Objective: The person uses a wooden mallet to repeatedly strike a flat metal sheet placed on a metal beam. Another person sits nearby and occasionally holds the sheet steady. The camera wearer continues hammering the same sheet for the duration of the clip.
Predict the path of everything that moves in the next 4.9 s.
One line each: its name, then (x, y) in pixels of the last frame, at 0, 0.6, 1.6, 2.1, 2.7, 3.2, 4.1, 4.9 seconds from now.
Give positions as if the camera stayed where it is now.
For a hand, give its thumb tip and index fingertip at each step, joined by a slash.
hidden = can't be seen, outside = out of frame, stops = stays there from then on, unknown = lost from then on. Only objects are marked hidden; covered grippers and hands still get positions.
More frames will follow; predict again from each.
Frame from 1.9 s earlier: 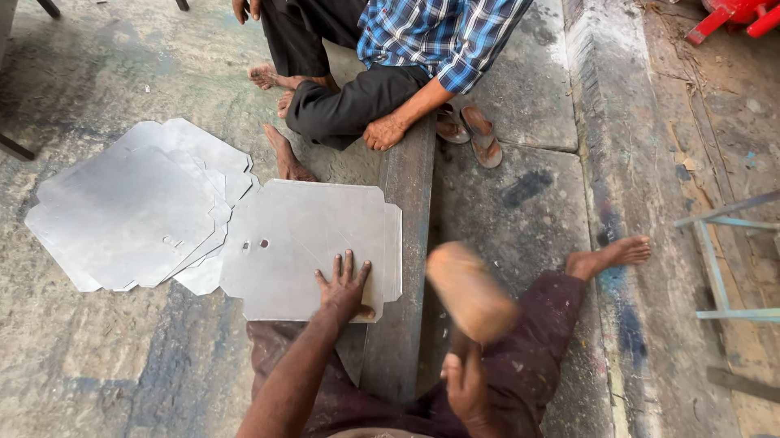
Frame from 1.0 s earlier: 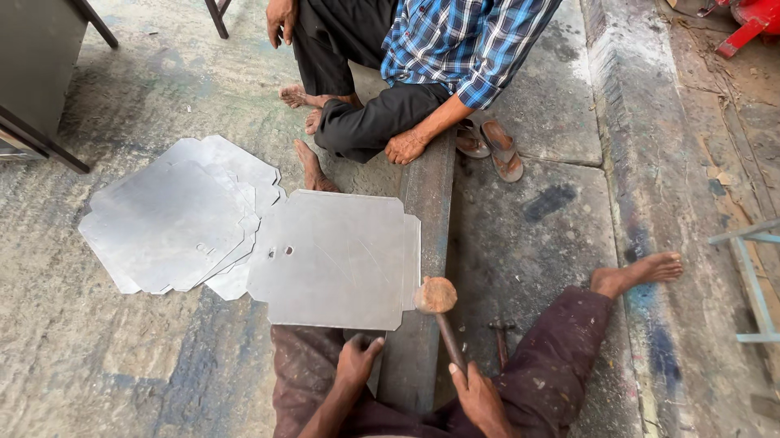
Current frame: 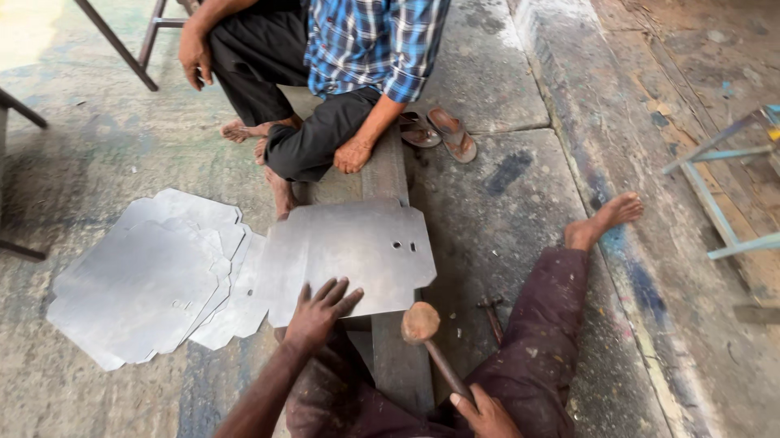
wooden mallet: (420, 324) (453, 286) (495, 289) (480, 283) (581, 225) (500, 202) (519, 251) (463, 304)
notched metal sheet with two holes: (345, 260) (337, 272) stops
left hand: (330, 309)/(361, 277) (378, 311)/(372, 289) (412, 316)/(405, 252) stops
right hand: (447, 395)/(457, 393) (465, 370)/(473, 374) (484, 368)/(487, 362) (478, 359)/(483, 361) (529, 308)/(533, 300) (478, 276)/(484, 277) (498, 324)/(501, 324) (455, 372)/(459, 368)

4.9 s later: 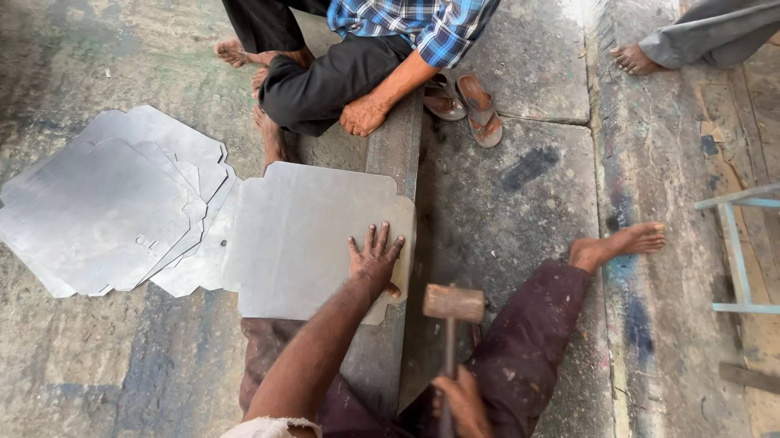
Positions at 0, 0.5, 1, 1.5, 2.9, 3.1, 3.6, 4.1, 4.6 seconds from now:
wooden mallet: (453, 304) (461, 252) (477, 225) (537, 235) (483, 259) (501, 242) (477, 226) (443, 257) (438, 324)
left hand: (396, 303)/(404, 233) (396, 305)/(406, 235) (398, 301)/(407, 232) (398, 303)/(408, 232) (396, 306)/(406, 234) (395, 304)/(405, 233) (397, 303)/(404, 229) (401, 300)/(408, 227) (323, 324)/(354, 279)
right hand: (429, 374)/(433, 369) (436, 315)/(440, 310) (454, 294)/(459, 287) (498, 293)/(504, 289) (459, 311)/(459, 314) (465, 305)/(470, 300) (459, 273)/(461, 276) (442, 319)/(446, 311) (552, 244)/(584, 229)

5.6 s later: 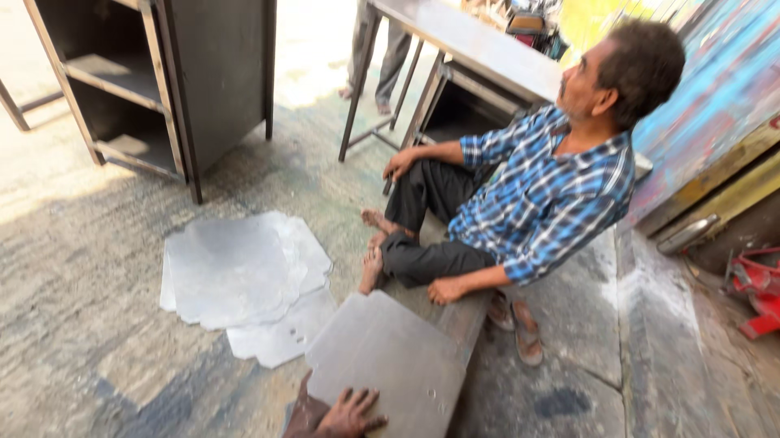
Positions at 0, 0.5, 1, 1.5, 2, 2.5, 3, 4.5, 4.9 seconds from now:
notched metal sheet with two holes: (388, 367) (398, 356) (409, 344) (410, 347) (387, 350) (389, 369) stops

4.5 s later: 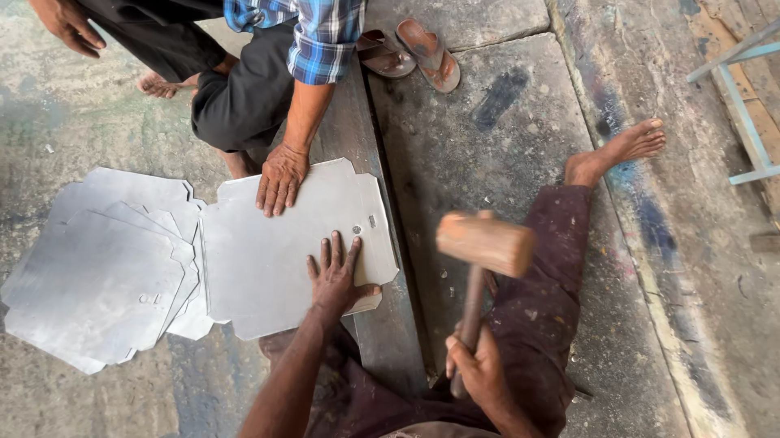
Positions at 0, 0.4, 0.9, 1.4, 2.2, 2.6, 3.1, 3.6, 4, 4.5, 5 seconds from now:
wooden mallet: (485, 245) (499, 214) (511, 173) (526, 213) (623, 182) (465, 146) (488, 174) (418, 217) (443, 221) (443, 136) (475, 237)
notched metal sheet with two holes: (300, 248) (302, 246) (300, 245) (302, 243) (302, 243) (299, 244) (295, 242) (292, 241) (291, 241) (288, 242) (282, 250)
left hand: (391, 291)/(361, 225) (391, 295)/(364, 225) (389, 293)/(365, 223) (391, 290)/(367, 221) (391, 291)/(366, 222) (390, 292)/(365, 223) (389, 289)/(363, 220) (388, 289)/(362, 220) (388, 286)/(360, 216) (387, 284)/(357, 220) (373, 280)/(355, 240)
right hand: (439, 335)/(443, 321) (461, 307)/(466, 298) (452, 274)/(457, 261) (442, 291)/(451, 281) (488, 264)/(495, 259) (421, 244)/(426, 235) (430, 254)/(441, 248) (423, 310)/(436, 302) (440, 319)/(449, 305) (407, 217)/(420, 211) (416, 304)/(422, 295)

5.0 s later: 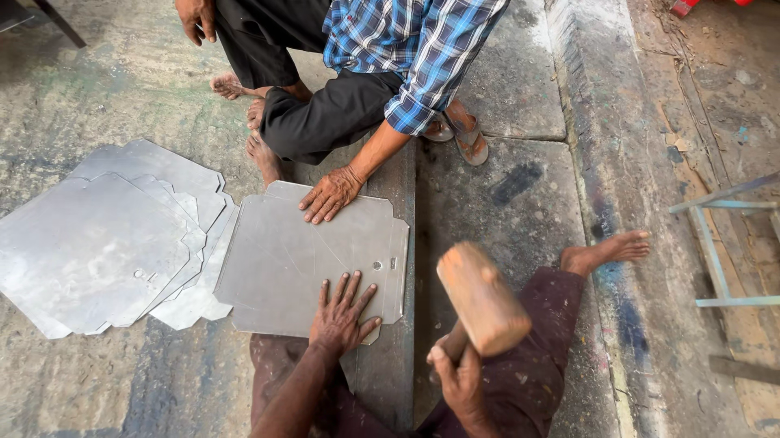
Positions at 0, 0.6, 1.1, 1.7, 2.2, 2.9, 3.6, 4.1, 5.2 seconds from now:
wooden mallet: (483, 298) (464, 288) (463, 274) (430, 204) (486, 203) (494, 145) (494, 225) (415, 241) (516, 198)
notched metal sheet with two holes: (313, 263) (307, 273) (301, 270) (295, 264) (296, 268) (297, 265) (294, 267) stops
left hand: (390, 312)/(380, 271) (378, 322)/(367, 282) (379, 312)/(364, 272) (377, 298)/(359, 261) (375, 308)/(360, 272) stops
right hand: (428, 343)/(433, 337) (448, 360)/(453, 358) (454, 351)/(453, 351) (407, 261)/(419, 266) (438, 262)/(444, 258) (475, 247)/(475, 261) (442, 275)/(452, 255) (418, 309)/(432, 316) (487, 317)/(484, 321)

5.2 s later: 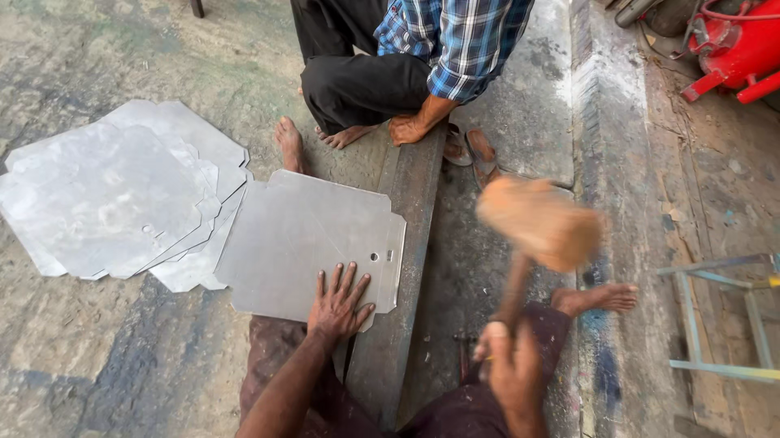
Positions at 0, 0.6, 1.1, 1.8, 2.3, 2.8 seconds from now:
wooden mallet: (540, 223) (712, 363) (494, 313) (502, 271) (421, 214) (430, 265)
notched metal sheet with two holes: (311, 249) (310, 250) (312, 251) (312, 250) (318, 252) (327, 263)
left hand: (386, 300)/(378, 262) (383, 298)/(376, 260) (383, 301)/(377, 262) (382, 298)/(376, 260) (386, 301)/(378, 265) (385, 318)/(382, 280)
right hand: (495, 328)/(489, 333) (534, 376)/(518, 361) (453, 352)/(453, 350) (458, 331)/(455, 328) (419, 265)/(433, 280) (433, 322)/(432, 342)

